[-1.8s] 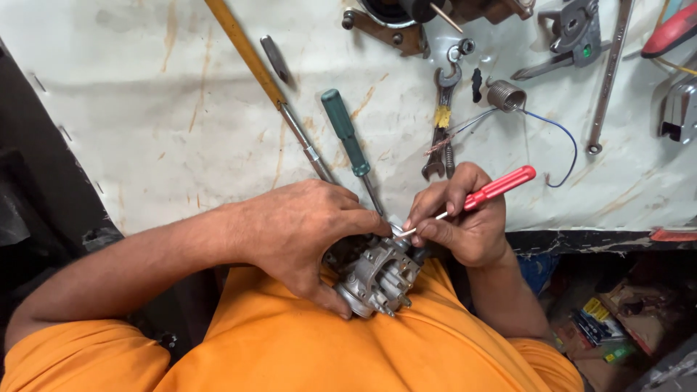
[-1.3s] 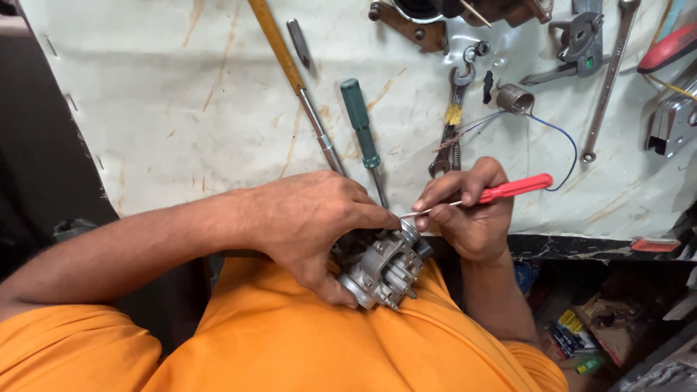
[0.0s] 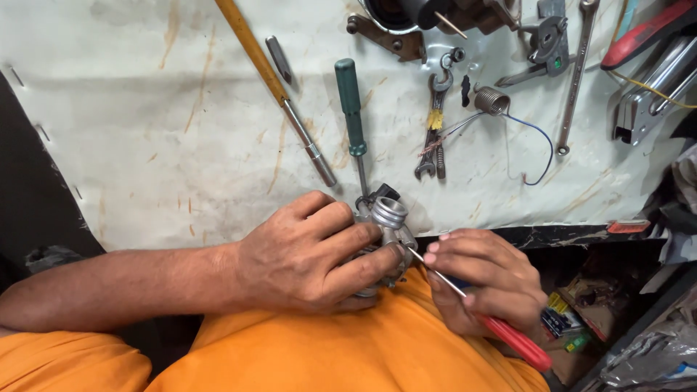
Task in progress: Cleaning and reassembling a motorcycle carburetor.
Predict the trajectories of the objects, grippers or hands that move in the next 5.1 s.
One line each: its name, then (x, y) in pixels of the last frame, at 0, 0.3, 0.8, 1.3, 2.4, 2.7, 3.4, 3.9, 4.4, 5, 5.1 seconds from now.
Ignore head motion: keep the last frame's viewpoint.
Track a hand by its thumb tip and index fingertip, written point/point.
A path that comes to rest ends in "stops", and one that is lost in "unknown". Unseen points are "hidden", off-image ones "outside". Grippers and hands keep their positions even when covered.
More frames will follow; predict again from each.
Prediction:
red-handled screwdriver: (481, 313) (488, 295) (497, 247) (496, 247) (477, 279) (479, 279) (494, 268) (497, 271) (480, 274) (471, 279) (466, 279)
left hand: (372, 294)/(393, 251) (371, 292)/(387, 255) (367, 273)/(380, 263) (358, 278)/(374, 265) (346, 276)/(362, 269) (349, 280)/(362, 271) (350, 284)/(361, 275) (352, 284)/(361, 277) (348, 286)/(357, 278) stops
right hand: (427, 270)/(475, 285) (430, 268)/(484, 276) (460, 248)/(505, 227) (453, 247)/(498, 232) (429, 262)/(479, 269) (429, 264)/(479, 270) (441, 259)/(489, 252) (444, 270)/(495, 256) (431, 263)/(479, 266) (420, 263)/(475, 273) (416, 251)/(472, 273)

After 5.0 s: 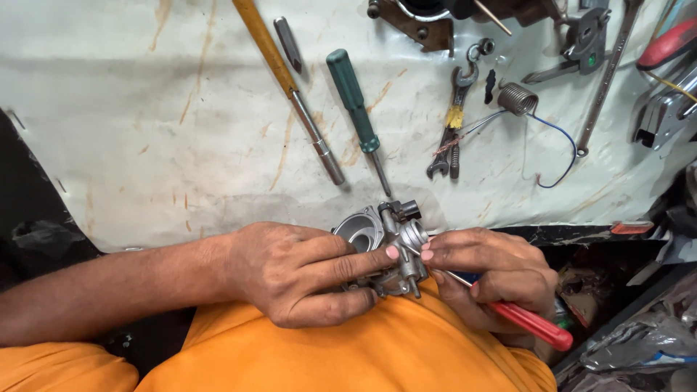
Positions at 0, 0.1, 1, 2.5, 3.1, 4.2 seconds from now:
red-handled screwdriver: (485, 296) (479, 295) (472, 304) (481, 302) (464, 287) (468, 266)
left hand: (355, 295)/(358, 287) (353, 292)/(360, 284) (347, 298)/(370, 283) (350, 289)/(375, 259) (344, 290)/(380, 246) (349, 291)/(371, 251)
right hand: (430, 273)/(489, 291) (426, 259)/(486, 290) (416, 266)/(463, 294) (412, 273)/(460, 276) (428, 281)/(447, 271) (424, 260)/(451, 261)

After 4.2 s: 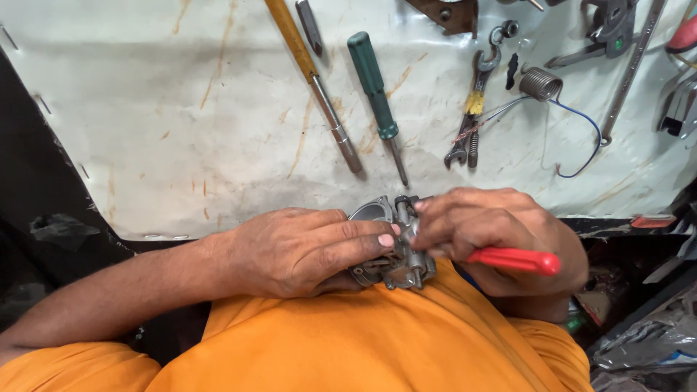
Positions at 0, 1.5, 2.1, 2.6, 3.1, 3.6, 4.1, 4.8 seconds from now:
silver metal carburetor: (390, 243) (397, 248) (384, 244) (375, 242) stops
red-handled screwdriver: (481, 256) (542, 263) (542, 340) (486, 306) (488, 303) (485, 303) (489, 304) (491, 299)
green-handled screwdriver: (380, 109) (380, 109) (412, 113) (412, 130) stops
left hand: (360, 282)/(382, 240) (364, 272)/(395, 215) (394, 285)/(363, 215) (386, 279)/(362, 219) (384, 281)/(364, 223) (383, 279)/(363, 221) (383, 279)/(365, 225) (381, 281)/(365, 227)
right hand: (435, 250)/(463, 251) (479, 260)/(540, 240) (474, 302)/(544, 320) (430, 266)/(485, 286) (426, 270)/(488, 285) (427, 264)/(483, 288) (426, 270)/(485, 292) (434, 263)/(490, 289)

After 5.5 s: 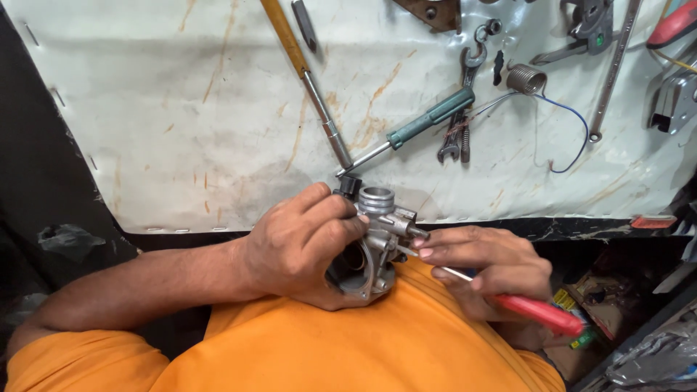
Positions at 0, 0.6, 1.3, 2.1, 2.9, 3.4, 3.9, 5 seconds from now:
red-handled screwdriver: (490, 292) (494, 261) (483, 282) (479, 289) (476, 293) (478, 289) (468, 294) (474, 295)
left hand: (380, 279)/(359, 224) (382, 279)/(351, 224) (376, 278)/(355, 215) (373, 278)/(354, 219) (373, 280)/(354, 217) (374, 281)/(356, 220) (371, 277)/(354, 219) (367, 275)/(356, 222)
right hand: (430, 267)/(483, 274) (441, 250)/(483, 243) (433, 259)/(483, 260) (424, 257)/(481, 268) (420, 259)/(474, 269) (422, 259)/(476, 268) (413, 262)/(463, 282) (418, 269)/(471, 279)

